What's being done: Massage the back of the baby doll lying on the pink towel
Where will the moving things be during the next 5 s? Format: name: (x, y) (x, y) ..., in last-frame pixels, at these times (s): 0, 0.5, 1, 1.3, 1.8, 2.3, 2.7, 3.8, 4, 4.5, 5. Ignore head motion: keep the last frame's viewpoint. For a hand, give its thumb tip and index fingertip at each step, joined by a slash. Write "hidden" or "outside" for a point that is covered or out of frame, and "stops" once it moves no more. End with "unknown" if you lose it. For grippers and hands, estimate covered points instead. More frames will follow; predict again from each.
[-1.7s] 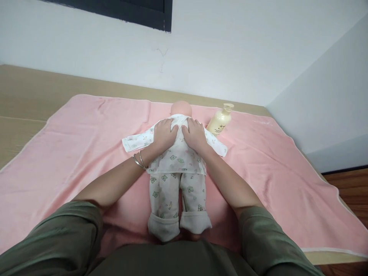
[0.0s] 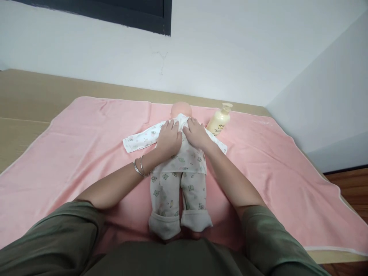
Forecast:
left hand: (178, 131)/(178, 123) (180, 132)/(179, 123) (176, 127)/(179, 124) (176, 127)/(178, 123) (176, 126)/(177, 120) (176, 127)/(178, 127) (175, 124)/(176, 126) (177, 128)/(178, 131) (174, 124)/(177, 128) stops
right hand: (184, 126)/(186, 118) (185, 124)/(187, 116) (183, 127)/(185, 119) (182, 130)/(186, 121) (184, 126)/(184, 119) (184, 126)/(184, 121) (179, 132)/(181, 126) (182, 128)/(183, 127) (180, 130)/(181, 128) (180, 128)/(183, 125) (183, 125)/(184, 121)

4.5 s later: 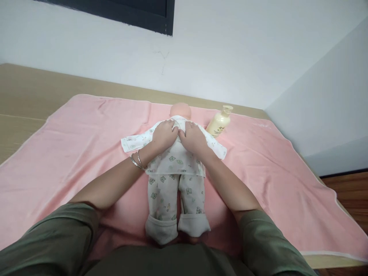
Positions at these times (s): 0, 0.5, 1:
left hand: (175, 127)/(176, 130) (176, 126)/(176, 127) (176, 124)/(176, 121)

